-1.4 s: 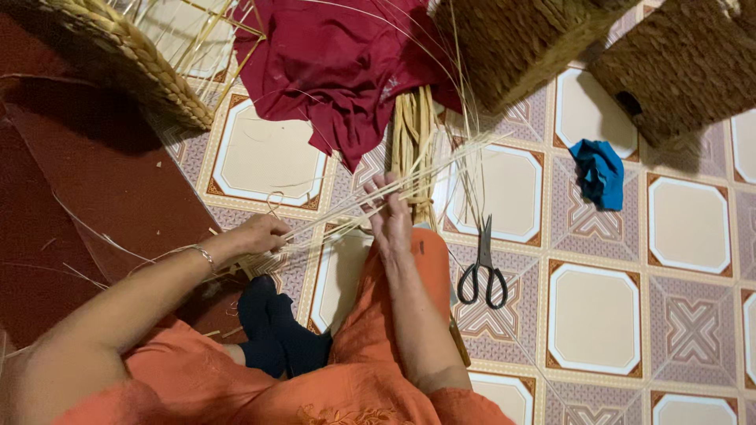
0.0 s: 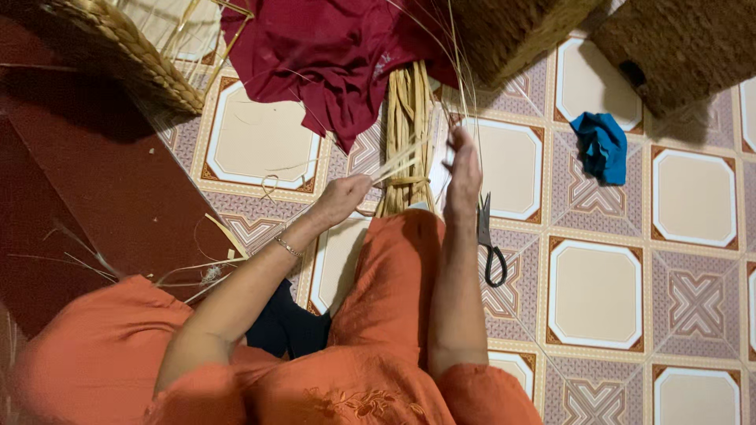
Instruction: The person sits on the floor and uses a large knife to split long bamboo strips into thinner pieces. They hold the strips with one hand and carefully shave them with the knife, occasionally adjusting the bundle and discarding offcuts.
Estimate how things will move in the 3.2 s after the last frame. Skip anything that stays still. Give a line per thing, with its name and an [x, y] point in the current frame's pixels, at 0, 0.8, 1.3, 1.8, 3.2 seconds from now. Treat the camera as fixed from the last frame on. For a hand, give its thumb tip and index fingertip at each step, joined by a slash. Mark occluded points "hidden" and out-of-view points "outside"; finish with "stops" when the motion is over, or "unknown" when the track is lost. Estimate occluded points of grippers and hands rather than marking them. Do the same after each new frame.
bundle of thin bamboo strips: [337, 207] [288, 227] [287, 228] [291, 229] [311, 224]
bunch of long curved bamboo strips: [458, 71] [458, 71] [477, 82] [485, 52] [300, 160]
left hand: [371, 180]/[369, 192] [352, 188]/[357, 188] [354, 199]/[355, 193] [367, 196]/[370, 195] [409, 200]/[401, 197]
right hand: [470, 144]/[457, 127] [460, 155]/[480, 153] [450, 173]/[472, 171] [473, 151]/[471, 151] [535, 162]/[499, 127]

